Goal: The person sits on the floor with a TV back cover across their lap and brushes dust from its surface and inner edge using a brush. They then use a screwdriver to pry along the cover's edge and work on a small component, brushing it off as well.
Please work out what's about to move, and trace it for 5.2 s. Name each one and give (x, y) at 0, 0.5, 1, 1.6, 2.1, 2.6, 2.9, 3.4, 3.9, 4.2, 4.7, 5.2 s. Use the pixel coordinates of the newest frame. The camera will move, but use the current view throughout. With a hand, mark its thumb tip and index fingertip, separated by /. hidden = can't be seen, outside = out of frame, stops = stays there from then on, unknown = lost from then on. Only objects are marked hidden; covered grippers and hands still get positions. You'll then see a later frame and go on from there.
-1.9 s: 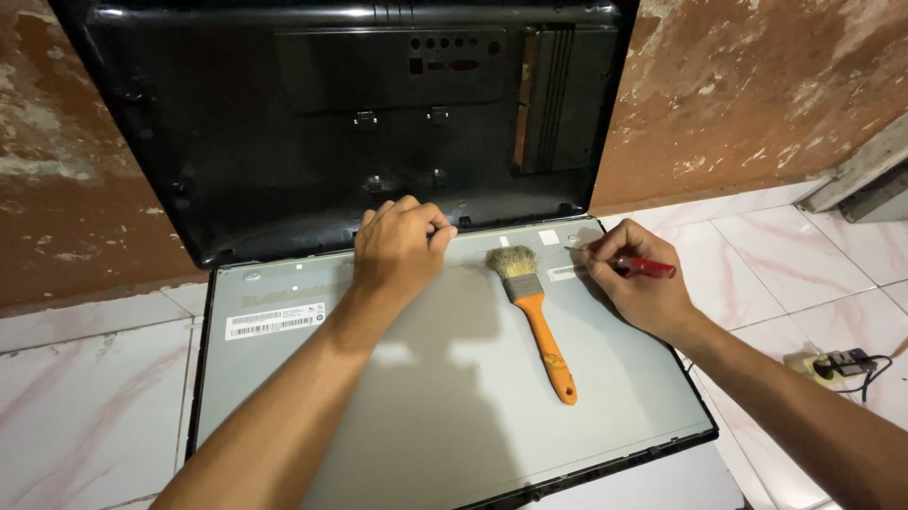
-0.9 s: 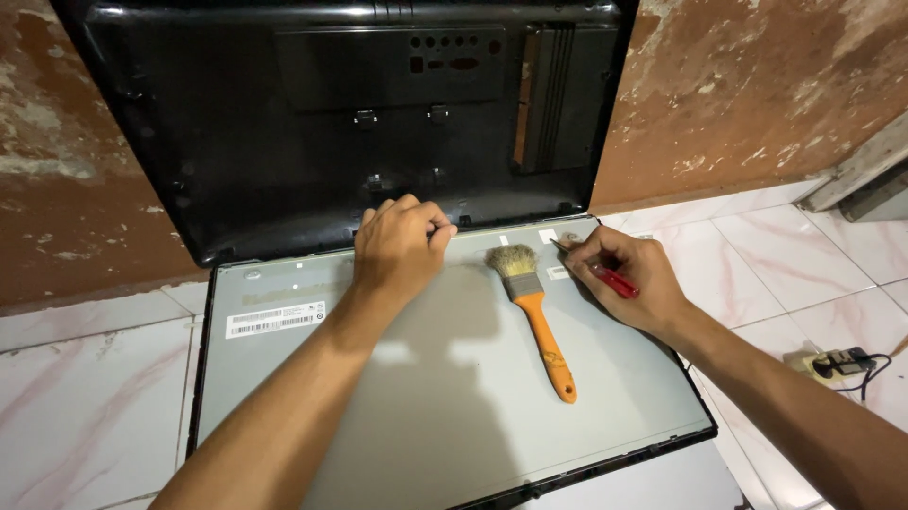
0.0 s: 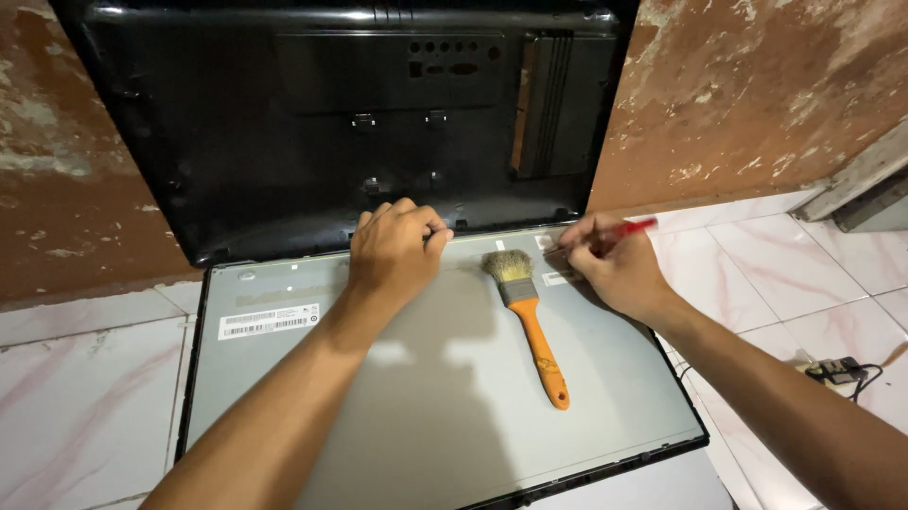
red-handled screwdriver: (607, 235) (638, 203) (615, 195) (591, 202) (590, 196) (594, 190) (587, 200) (585, 202) (594, 190) (582, 208) (597, 195) (590, 193)
right hand: (576, 248)/(564, 241) (601, 208)/(601, 197) (579, 216)/(596, 196) (565, 225)/(578, 226) (566, 223)/(575, 225) (566, 218)/(569, 218) (566, 228)/(580, 229) (558, 230)/(572, 227) (566, 226)/(569, 220) (560, 233)/(573, 230) (569, 229)/(574, 218) (559, 226)/(574, 224)

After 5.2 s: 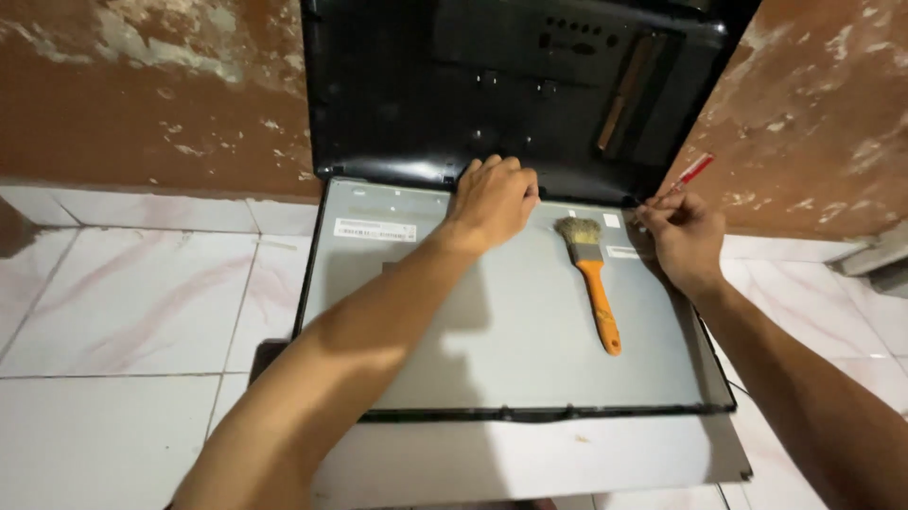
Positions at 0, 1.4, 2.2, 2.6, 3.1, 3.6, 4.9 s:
red-handled screwdriver: (677, 184) (677, 197) (667, 188) (660, 202) (671, 197) (667, 192) (661, 204)
left hand: (529, 198)/(522, 204) (582, 256)/(576, 230) (577, 251)/(573, 229) (574, 252)/(573, 228) (576, 254)/(568, 235) (575, 251)/(570, 237) (574, 246)/(565, 243)
right hand: (639, 210)/(654, 210) (650, 216)/(654, 219) (647, 210)/(648, 218) (639, 217)/(650, 228) (637, 217)/(652, 220) (637, 212)/(643, 213) (622, 219)/(641, 225)

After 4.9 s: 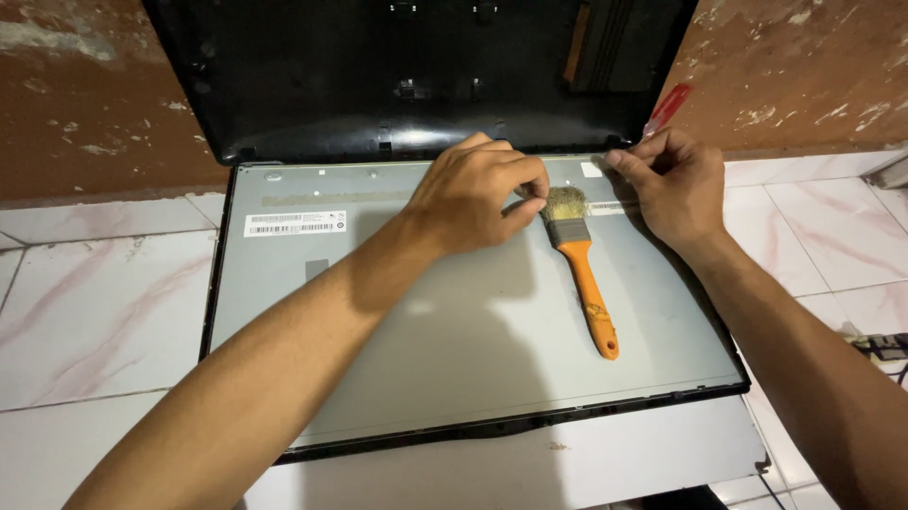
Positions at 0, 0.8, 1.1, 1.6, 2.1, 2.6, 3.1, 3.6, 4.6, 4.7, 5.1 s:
red-handled screwdriver: (648, 132) (652, 127) (653, 128) (658, 129) (649, 125) (683, 90) (542, 94) (480, 102) (481, 104) (490, 101) (468, 96)
orange-handled paintbrush: (576, 258) (576, 258) (580, 243) (519, 114) (513, 130) (502, 126) (502, 97) stops
left hand: (538, 201)/(527, 199) (550, 211)/(580, 183) (546, 194)/(553, 184) (455, 111)/(459, 105) (462, 134)/(469, 88) (450, 119)/(476, 75) (460, 141)/(468, 128) (449, 111)/(458, 95) (506, 113)/(488, 97) (502, 110)/(493, 104) (500, 110)/(482, 78)
right hand: (602, 157)/(626, 161) (607, 155)/(630, 159) (607, 153)/(631, 159) (622, 157)/(643, 164) (618, 153)/(627, 167) (646, 136)/(638, 137) (502, 144)/(505, 138) (465, 153)/(457, 138) (446, 158)/(466, 153) (439, 155)/(462, 150) (449, 154)/(467, 156)

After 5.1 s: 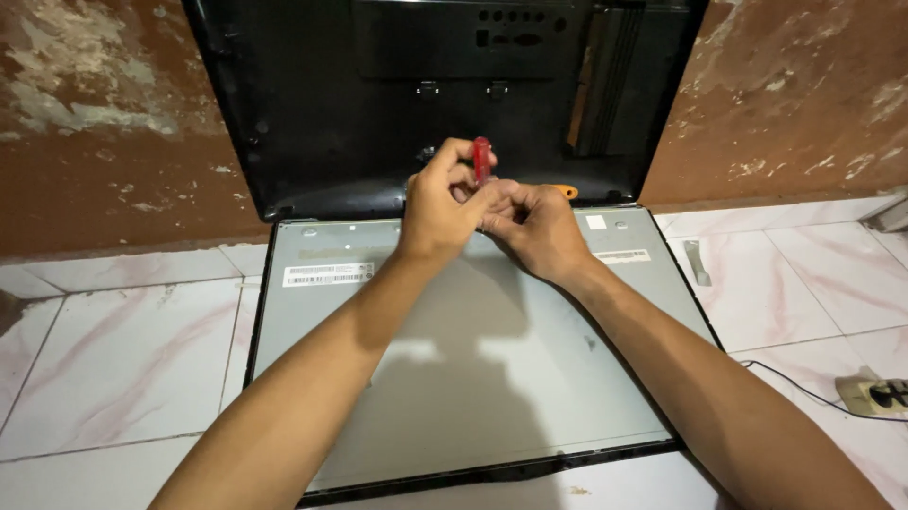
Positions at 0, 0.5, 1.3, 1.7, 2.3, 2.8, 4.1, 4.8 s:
red-handled screwdriver: (481, 174) (493, 181) (508, 217) (515, 202) (492, 167) (491, 171) (497, 172) (499, 167)
left hand: (509, 186)/(494, 159) (520, 190)/(491, 149) (520, 191)/(522, 171) (546, 211)/(542, 192) (505, 168)/(511, 149) (511, 170)/(505, 137) (515, 175)/(515, 165) (498, 164)/(516, 153)
right hand: (464, 222)/(480, 223) (470, 225)/(487, 225) (482, 229)/(498, 235) (500, 210)/(501, 228) (491, 216)/(479, 207) (480, 219)/(481, 216) (476, 211)/(490, 225) (487, 211)/(489, 206)

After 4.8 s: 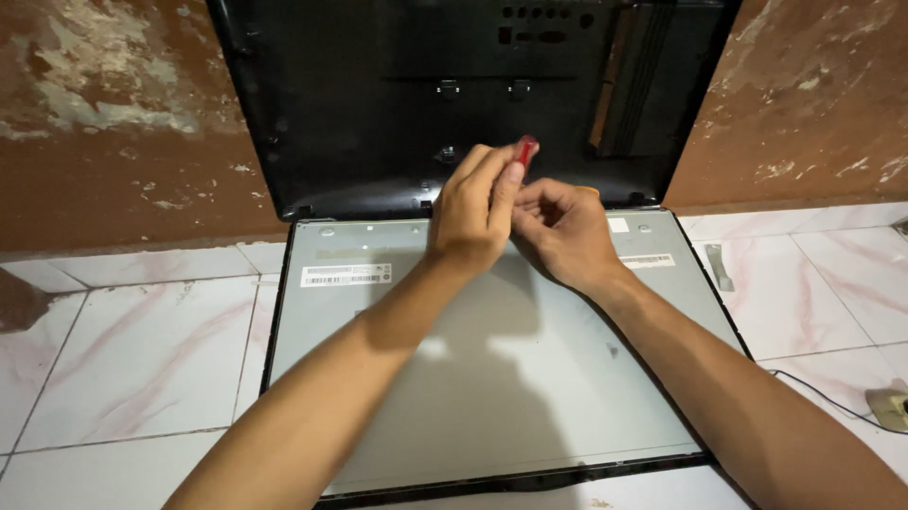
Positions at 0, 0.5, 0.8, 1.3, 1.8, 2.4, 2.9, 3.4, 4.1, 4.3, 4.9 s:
red-handled screwdriver: (518, 170) (484, 155) (320, 169) (306, 183) (304, 191) (311, 199) (303, 188) (302, 189) (302, 189) (301, 193) (307, 207)
left hand: (518, 167)/(536, 156) (590, 329)/(601, 270) (626, 380)/(649, 318) (586, 343)/(580, 341) (578, 348)/(570, 349) (595, 354)/(583, 350) (575, 354)/(562, 350) (584, 354)/(574, 346) (596, 356)/(589, 345) (595, 355)/(587, 345) (592, 349)/(582, 344)
right hand: (504, 215)/(506, 210) (446, 187)/(444, 169) (313, 208)/(302, 204) (304, 219)/(292, 215) (300, 225)/(294, 229) (301, 232)/(313, 230) (305, 229)/(303, 234) (302, 230)/(303, 235) (301, 230)/(295, 231) (302, 231)/(295, 231) (301, 238)/(306, 234)

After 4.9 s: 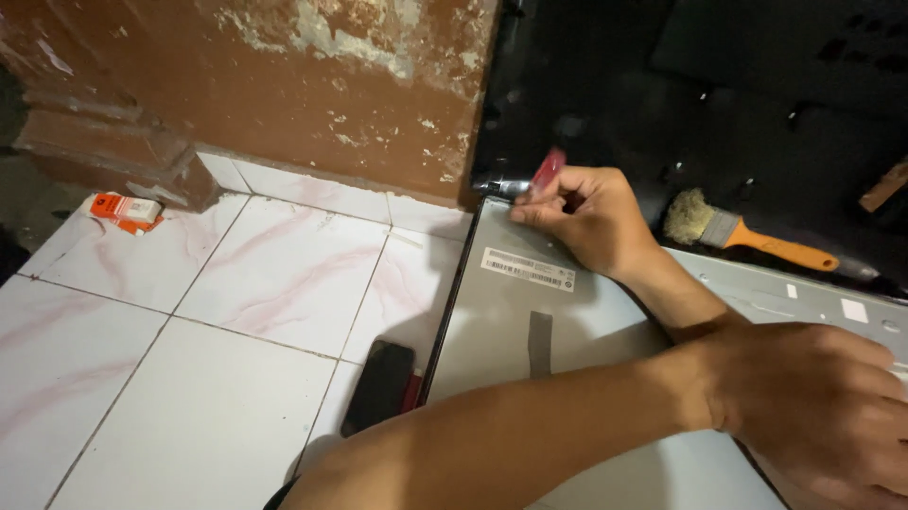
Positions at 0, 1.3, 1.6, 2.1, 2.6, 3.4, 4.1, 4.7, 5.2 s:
red-handled screwdriver: (536, 186) (823, 244) (842, 272) (891, 270) (831, 265) (809, 239) (877, 190) (877, 196) (816, 215)
left hand: outside/(879, 461) (810, 251)/(814, 249) (773, 270)/(804, 255) (758, 264)/(763, 262) (722, 206)/(738, 184) (685, 188)/(685, 163) stops
right hand: (518, 215)/(525, 213) (783, 269)/(800, 255) (810, 262)/(810, 250) (895, 252)/(824, 247) (803, 260)/(799, 232) (792, 234)/(782, 217) (861, 195)/(846, 190) (865, 199)/(841, 205) (822, 246)/(805, 234)

